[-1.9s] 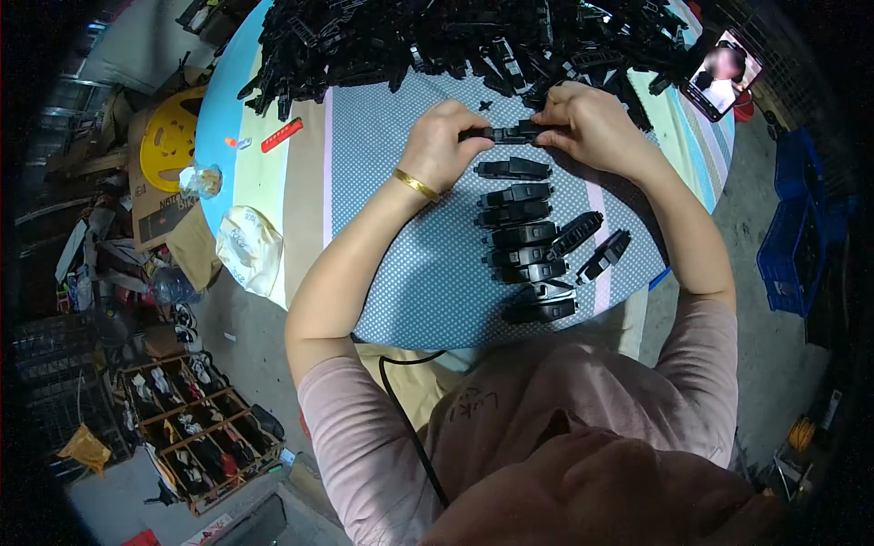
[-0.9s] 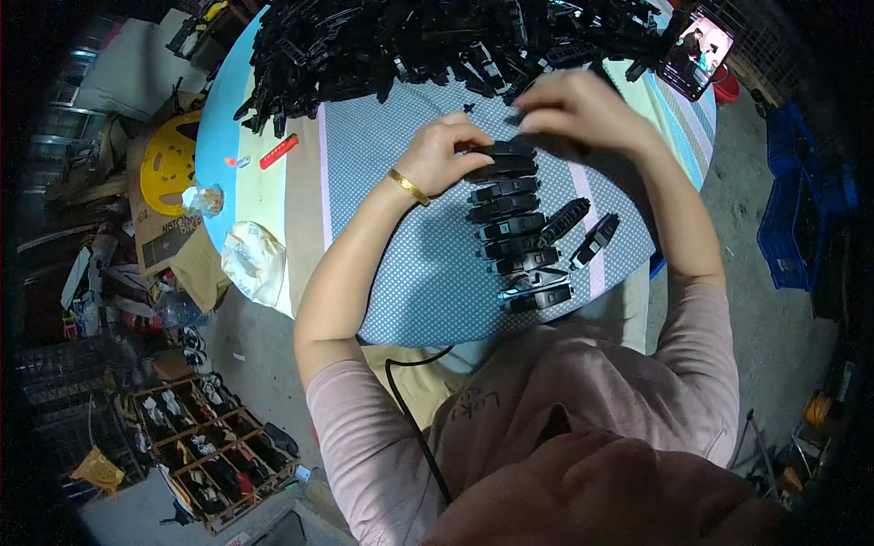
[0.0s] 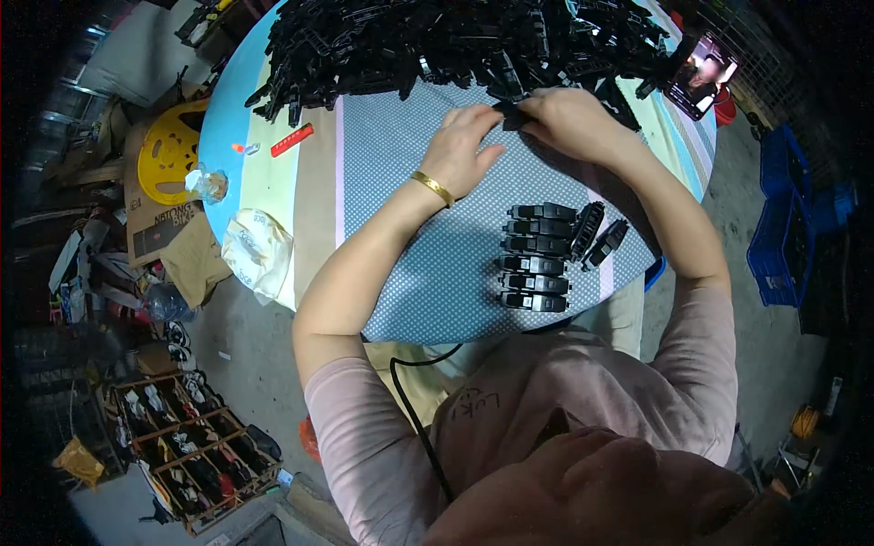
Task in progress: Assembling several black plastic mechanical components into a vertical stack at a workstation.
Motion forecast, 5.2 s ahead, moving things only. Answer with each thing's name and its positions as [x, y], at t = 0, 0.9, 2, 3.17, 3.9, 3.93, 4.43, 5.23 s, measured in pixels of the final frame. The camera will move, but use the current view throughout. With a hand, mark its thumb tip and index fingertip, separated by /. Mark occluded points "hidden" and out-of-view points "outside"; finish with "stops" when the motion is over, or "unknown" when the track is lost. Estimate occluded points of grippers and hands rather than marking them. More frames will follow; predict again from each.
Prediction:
black plastic component: hidden hidden [497, 160] [535, 192] [524, 196] stops
black plastic component: hidden hidden hidden hidden hidden hidden [490, 137] [518, 160]
left hand: [501, 144]/[497, 117] [507, 153]/[515, 127] [502, 168]/[505, 141] [504, 215]/[505, 197] [460, 79]/[469, 59] [463, 78]/[468, 57] [477, 147]/[475, 128] [496, 156]/[500, 129]
right hand: [534, 129]/[526, 108] [559, 149]/[553, 127] [541, 154]/[530, 138] [487, 129]/[471, 103] [518, 125]/[506, 111] [516, 127]/[503, 112] [536, 146]/[528, 124] [535, 150]/[532, 129]

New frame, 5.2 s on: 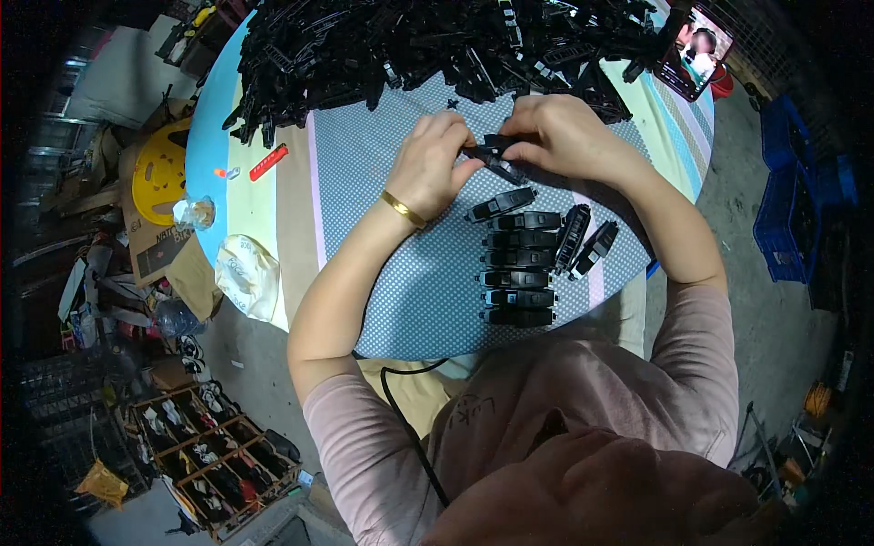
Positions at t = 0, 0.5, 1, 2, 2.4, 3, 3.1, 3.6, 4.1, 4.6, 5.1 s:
black plastic component: [494, 164] [478, 154] [491, 177] [505, 188] stops
black plastic component: hidden hidden hidden [489, 161] [470, 154] [458, 149] [467, 147] [475, 148] [501, 174] stops
black plastic component: hidden hidden hidden hidden hidden hidden hidden hidden hidden [465, 104] [475, 140]
left hand: [472, 161]/[474, 132] [473, 165]/[468, 148] [487, 185]/[481, 168] [483, 164]/[480, 146] [458, 164]/[455, 143] [451, 152]/[452, 124] [456, 150]/[451, 124] [471, 164]/[463, 148] [493, 109]/[469, 112] [462, 122]/[442, 112] [463, 152]/[457, 133]
right hand: [512, 151]/[508, 129] [526, 153]/[524, 138] [514, 169]/[512, 152] [510, 129]/[502, 101] [503, 140]/[485, 124] [514, 130]/[507, 109] [511, 132]/[505, 111] [503, 159]/[494, 133] [543, 112]/[540, 90] [517, 122]/[522, 105] [512, 140]/[499, 120]

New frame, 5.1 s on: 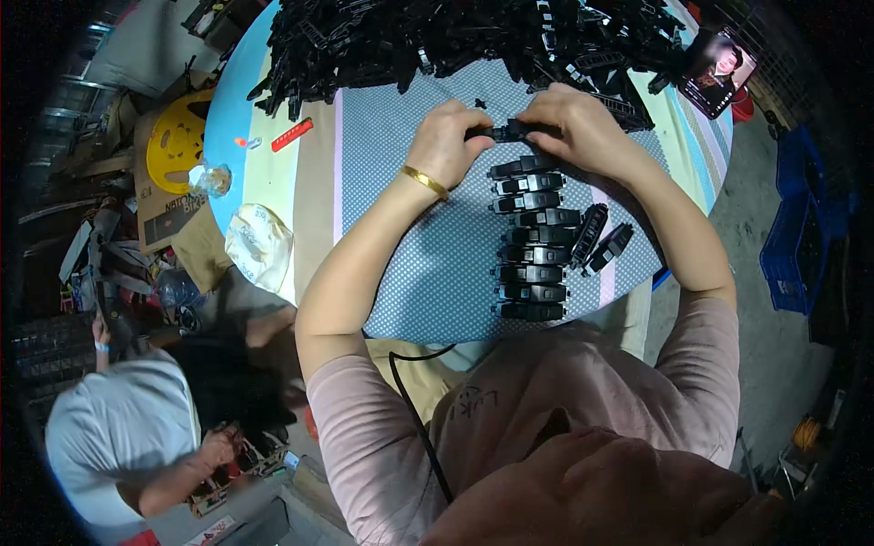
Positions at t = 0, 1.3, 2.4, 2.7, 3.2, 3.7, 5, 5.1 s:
black plastic component: [501, 132] [517, 148] [550, 208] stops
black plastic component: hidden hidden [509, 113] [500, 121] [508, 136] [516, 140] [538, 190] [538, 190]
left hand: [488, 143]/[484, 124] [501, 159]/[498, 143] [493, 128]/[495, 109] [492, 135]/[484, 116] [500, 151]/[499, 130] [504, 157]/[502, 136] [506, 146]/[510, 127] [506, 148]/[510, 129]
right hand: [537, 136]/[526, 115] [564, 120]/[557, 91] [546, 133]/[535, 113] [550, 138]/[546, 120] [544, 141]/[537, 119] [537, 154]/[535, 129] [617, 95]/[595, 72] [614, 91]/[595, 68]

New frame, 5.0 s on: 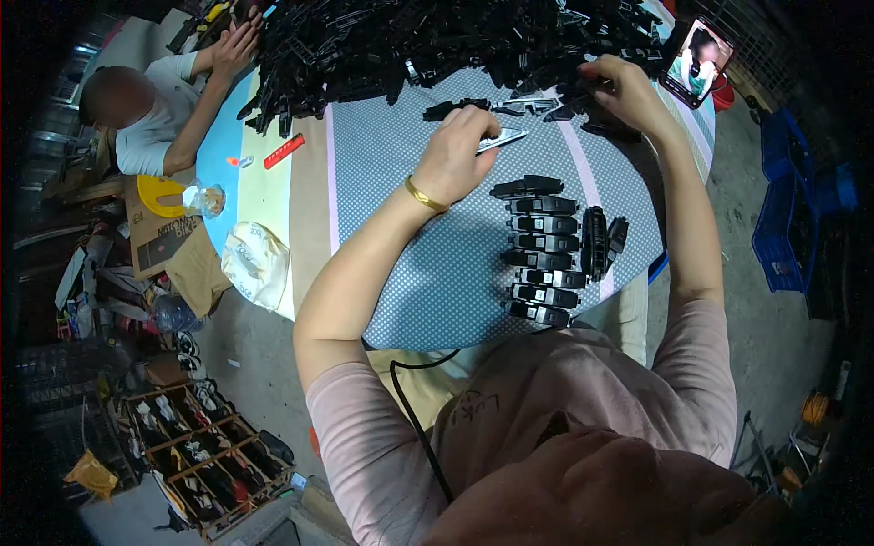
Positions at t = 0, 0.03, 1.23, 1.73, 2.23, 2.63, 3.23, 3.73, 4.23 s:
black plastic component: [500, 138] [500, 140] [515, 144] [517, 150] [537, 180] stops
black plastic component: [527, 105] [527, 105] [527, 105] [527, 105] [534, 101] [514, 132] [513, 139] [515, 143] [529, 173]
left hand: [495, 151]/[498, 131] [496, 152]/[498, 134] [496, 161]/[488, 142] [509, 174]/[498, 155] [513, 136]/[523, 105] [500, 150]/[498, 135] [496, 152]/[493, 135] [501, 156]/[495, 140] [504, 185]/[503, 170]
right hand: [600, 93]/[577, 72] [597, 90]/[577, 69] [535, 147]/[529, 127] [534, 169]/[528, 146] [573, 88]/[574, 75] [571, 82]/[570, 73] [534, 141]/[521, 117] [534, 151]/[528, 129] [585, 105]/[580, 83]

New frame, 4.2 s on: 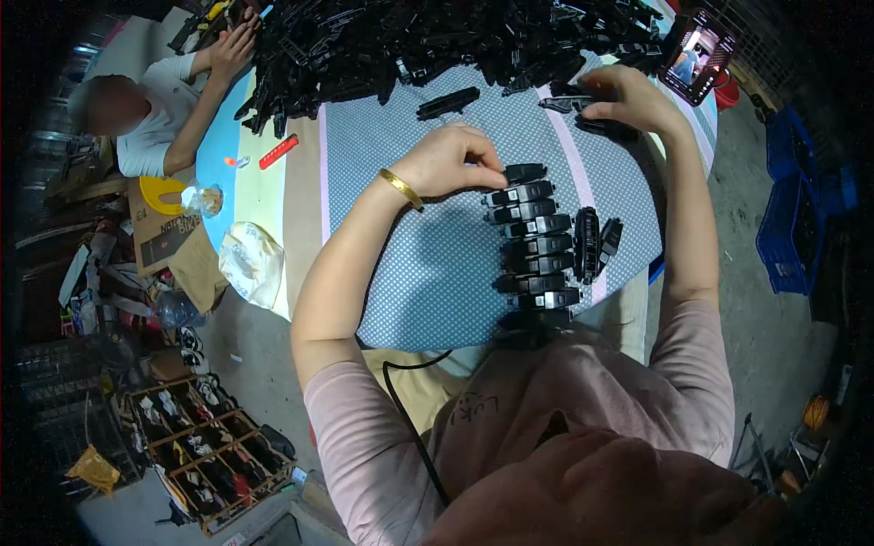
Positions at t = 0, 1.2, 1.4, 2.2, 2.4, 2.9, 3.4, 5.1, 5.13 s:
black plastic component: hidden [502, 140] [501, 141] [519, 157] [525, 176] stops
black plastic component: [448, 102] [448, 102] [448, 102] [448, 102] [448, 102] [461, 111] [488, 122] [508, 156] [508, 156]
left hand: [496, 185]/[495, 169] [494, 148]/[486, 132] [493, 152]/[487, 133] [504, 171]/[496, 154] [494, 136]/[484, 122] [468, 120]/[464, 92] [476, 128]/[474, 119] [491, 166]/[483, 160] [495, 164]/[488, 159]
right hand: [580, 103]/[575, 80] [545, 138]/[533, 120] [539, 130]/[529, 109] [546, 120]/[544, 107] [614, 53]/[609, 44] [600, 53]/[605, 48] [506, 117]/[506, 112] [554, 103]/[546, 87] [583, 76]/[572, 64]

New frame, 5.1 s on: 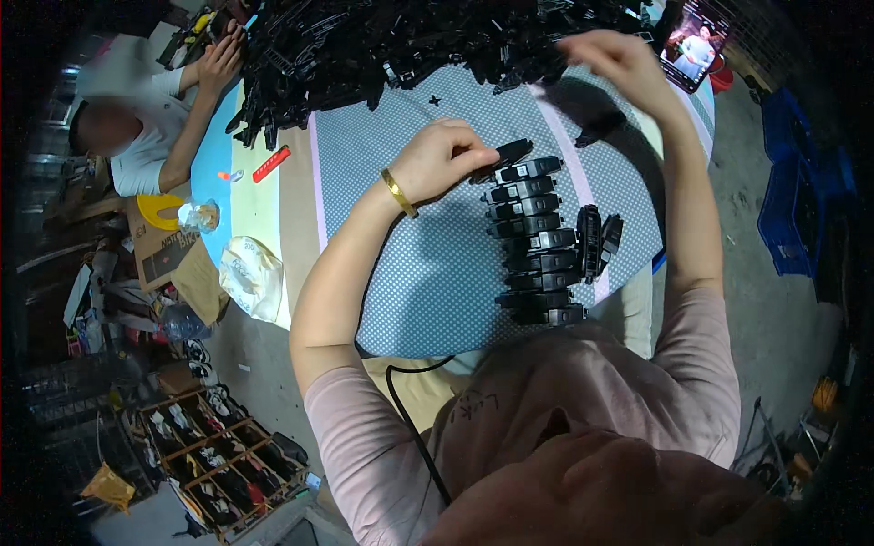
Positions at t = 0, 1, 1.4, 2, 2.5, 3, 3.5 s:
black plastic component: [504, 156] [492, 174] stops
black plastic component: [599, 128] [481, 134] [479, 134] [483, 134] [470, 132] [480, 133] [484, 142]
left hand: [491, 164]/[484, 160] [488, 144]/[480, 125] [488, 143]/[476, 129] [488, 143]/[477, 128] [491, 143]/[477, 127] [485, 148]/[472, 131] [483, 153]/[473, 138]
right hand: [576, 69]/[564, 58] [476, 68]/[483, 53] [454, 36]/[458, 31] [420, 37]/[426, 26] [497, 108]/[482, 102] [524, 128]/[518, 112] [501, 139]/[497, 127]

